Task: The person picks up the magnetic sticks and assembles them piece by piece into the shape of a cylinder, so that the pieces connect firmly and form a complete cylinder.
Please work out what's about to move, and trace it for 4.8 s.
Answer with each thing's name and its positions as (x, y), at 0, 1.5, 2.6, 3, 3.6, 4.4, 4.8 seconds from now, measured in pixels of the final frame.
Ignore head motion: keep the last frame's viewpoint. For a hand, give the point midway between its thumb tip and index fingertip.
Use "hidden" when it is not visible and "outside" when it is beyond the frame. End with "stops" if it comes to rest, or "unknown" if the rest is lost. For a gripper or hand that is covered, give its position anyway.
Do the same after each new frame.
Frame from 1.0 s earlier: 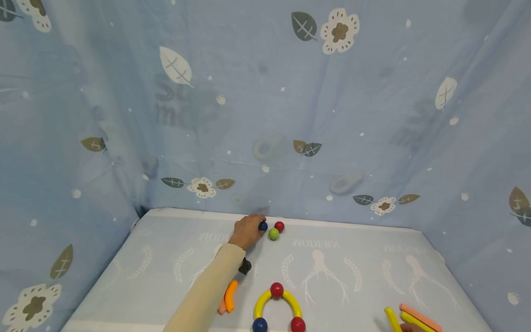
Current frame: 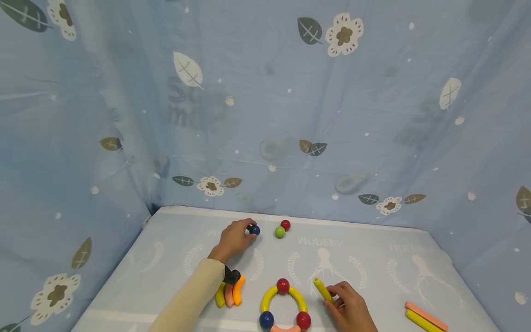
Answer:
blue magnetic ball: (255, 231) (273, 238) (279, 239) (288, 245) (288, 251) (289, 254) (289, 255)
straight yellow magnetic stick: (324, 291) (287, 270) stops
left hand: (255, 231) (273, 240) (278, 241) (287, 248) (288, 254) (289, 259) (292, 259)
right hand: (321, 299) (283, 275) (281, 281) stops

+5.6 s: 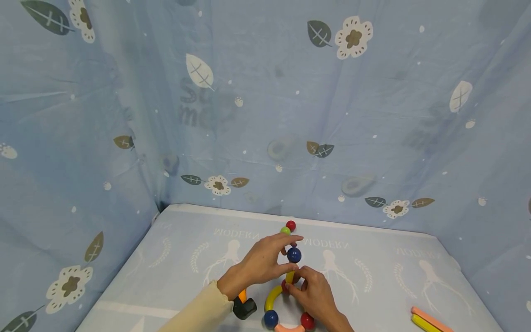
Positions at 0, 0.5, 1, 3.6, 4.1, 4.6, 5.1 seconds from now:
straight yellow magnetic stick: (427, 326) (427, 326) (427, 326) hidden (372, 288) (344, 288) (322, 296)
left hand: (298, 255) (290, 273) (290, 277) (290, 283) stops

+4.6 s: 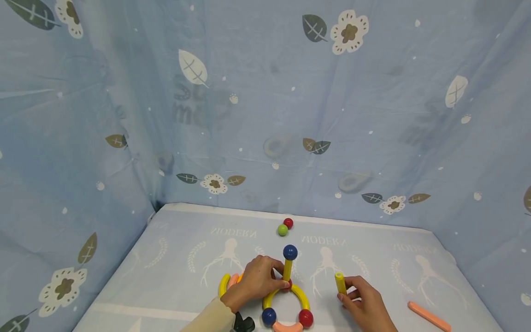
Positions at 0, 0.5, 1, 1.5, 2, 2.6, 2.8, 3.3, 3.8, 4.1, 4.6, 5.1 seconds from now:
straight yellow magnetic stick: (341, 285) (319, 293) (312, 302) (310, 305) stops
green magnetic ball: (283, 230) (283, 230) (283, 230) (283, 230) (283, 230) (283, 230) (283, 230) (283, 230) (283, 230) (282, 232) (286, 238) (294, 242)
right hand: (337, 292) (312, 302) (305, 310) (302, 316) (302, 318) (309, 303) (305, 280) (286, 238) (279, 231) (279, 235) (282, 240) (290, 245)

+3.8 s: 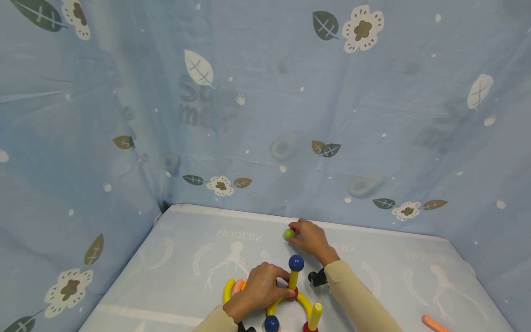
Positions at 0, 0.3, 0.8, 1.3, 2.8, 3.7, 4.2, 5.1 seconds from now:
green magnetic ball: (290, 234) (289, 237) (292, 244) (301, 249) (320, 297) stops
right hand: (286, 235) (285, 239) (289, 245) (297, 251) (312, 299) (318, 305) (306, 322) (305, 325)

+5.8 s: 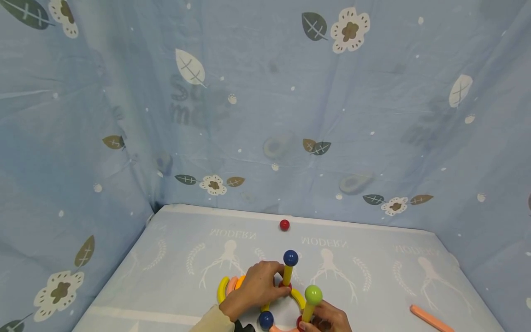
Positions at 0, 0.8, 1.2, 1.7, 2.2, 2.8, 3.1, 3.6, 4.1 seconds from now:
curved orange magnetic stick: (240, 281) (240, 281) (241, 291) (244, 285) (253, 271) (273, 245) (283, 235) (304, 235) (318, 249)
left hand: (288, 285) (249, 274) (238, 282) (240, 287) (250, 274) (269, 247) (281, 238) (301, 239) (316, 252)

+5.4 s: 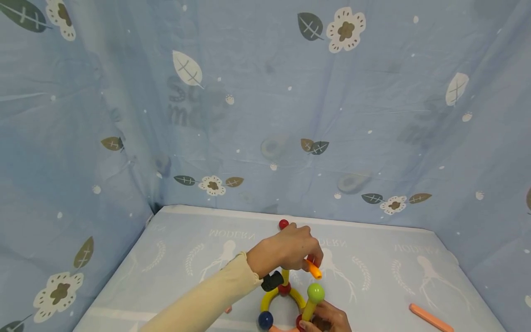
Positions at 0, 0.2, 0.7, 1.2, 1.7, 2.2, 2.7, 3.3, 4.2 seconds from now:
left hand: (310, 273) (309, 275) (309, 271) (275, 273) (282, 283) stops
right hand: (298, 318) (298, 318) (299, 319) (298, 319) (298, 317) (298, 318) (300, 319) (299, 320) (393, 302)

